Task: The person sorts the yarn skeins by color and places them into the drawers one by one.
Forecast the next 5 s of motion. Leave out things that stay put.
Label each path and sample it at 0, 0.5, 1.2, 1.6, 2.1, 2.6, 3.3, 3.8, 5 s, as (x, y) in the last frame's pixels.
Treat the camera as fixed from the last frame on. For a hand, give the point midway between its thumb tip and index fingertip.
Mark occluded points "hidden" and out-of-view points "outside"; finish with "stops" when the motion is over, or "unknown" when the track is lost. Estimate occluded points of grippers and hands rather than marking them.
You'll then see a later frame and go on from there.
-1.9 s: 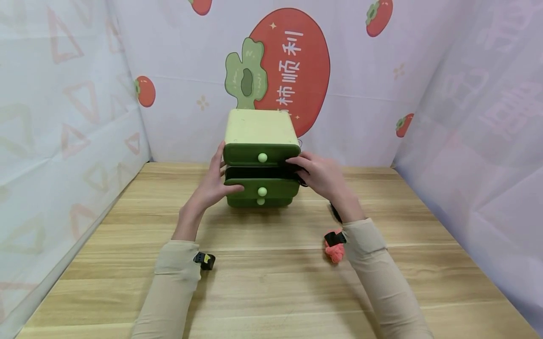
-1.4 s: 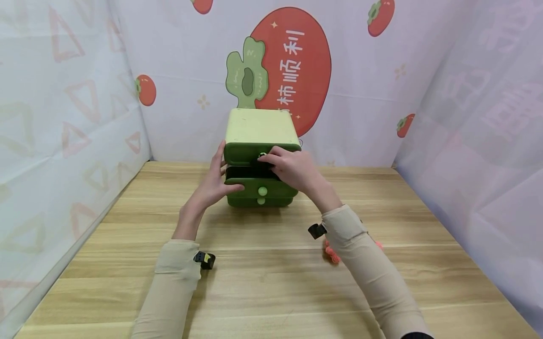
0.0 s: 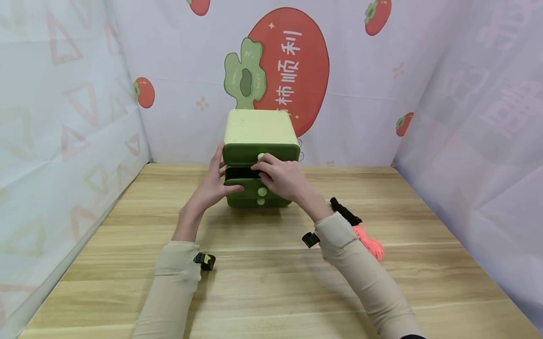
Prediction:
black yarn skein: (345, 212) (345, 212) (345, 212) (345, 212) (345, 212) (345, 213) (341, 213) (339, 210) (302, 172)
right hand: (257, 172) (288, 171) (318, 181) (331, 195) (335, 205) (337, 208) (336, 212) (334, 208) (298, 174)

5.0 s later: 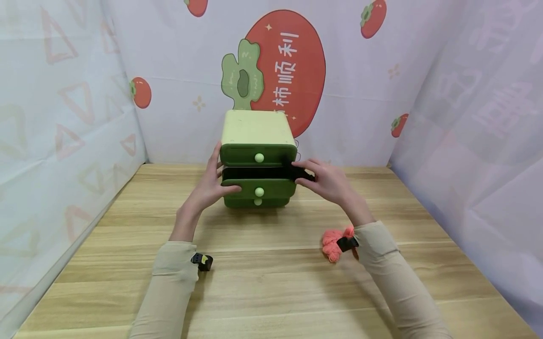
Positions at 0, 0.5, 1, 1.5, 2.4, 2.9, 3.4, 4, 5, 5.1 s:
black yarn skein: (299, 172) (280, 169) (269, 172) hidden hidden hidden hidden hidden hidden hidden
green drawer with round knob: (260, 188) (260, 188) (260, 188) (260, 188) (259, 187) (259, 183) (259, 178) stops
right hand: (295, 174) (278, 171) (270, 173) (266, 176) (257, 192) (257, 187) (257, 182) (256, 180) (257, 200) (257, 199)

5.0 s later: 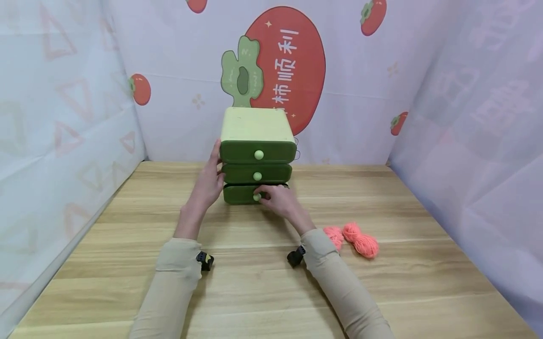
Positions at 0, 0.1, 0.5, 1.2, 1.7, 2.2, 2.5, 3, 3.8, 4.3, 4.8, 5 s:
green drawer with round knob: (256, 195) (256, 194) (257, 196) (257, 207) stops
right hand: (256, 197) (256, 197) (256, 198) (256, 211) (256, 214) (269, 212) (284, 211) (307, 221) (330, 242) stops

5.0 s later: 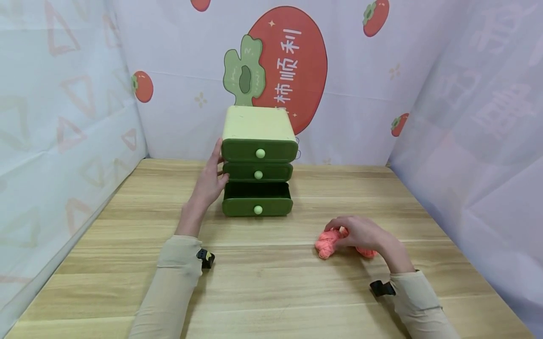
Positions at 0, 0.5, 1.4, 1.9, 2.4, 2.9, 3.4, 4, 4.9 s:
small coral pink yarn skein: (328, 242) (324, 232) (284, 193) (265, 188) (255, 189) (253, 196) stops
right hand: (329, 242) (326, 233) (287, 194) (270, 189) (261, 189) (266, 188) (291, 192) (310, 203) (347, 222)

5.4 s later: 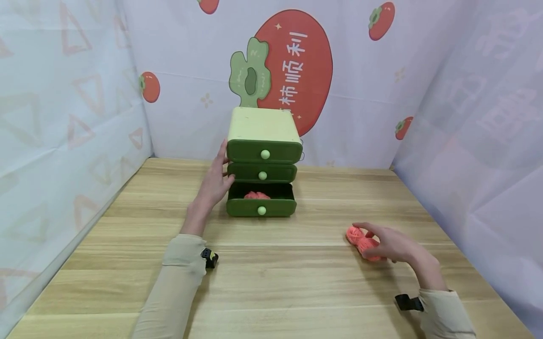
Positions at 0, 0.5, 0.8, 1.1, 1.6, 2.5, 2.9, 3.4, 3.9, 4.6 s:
long coral pink yarn skein: (363, 243) (356, 239) (345, 227) (335, 220) (316, 207) (282, 185) (281, 185) (284, 193) (279, 188) (279, 188)
right hand: (358, 242) (352, 236) (341, 225) (330, 219) (312, 207) (279, 184) (279, 184) (276, 190) (262, 209) (261, 213)

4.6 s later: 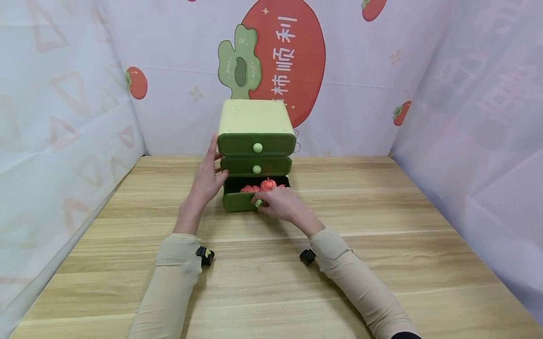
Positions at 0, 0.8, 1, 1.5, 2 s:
green drawer with round knob: (257, 201) (256, 191) (255, 190) (255, 185) (255, 185)
right hand: (255, 208) (253, 197) (252, 195) (252, 190) (254, 191)

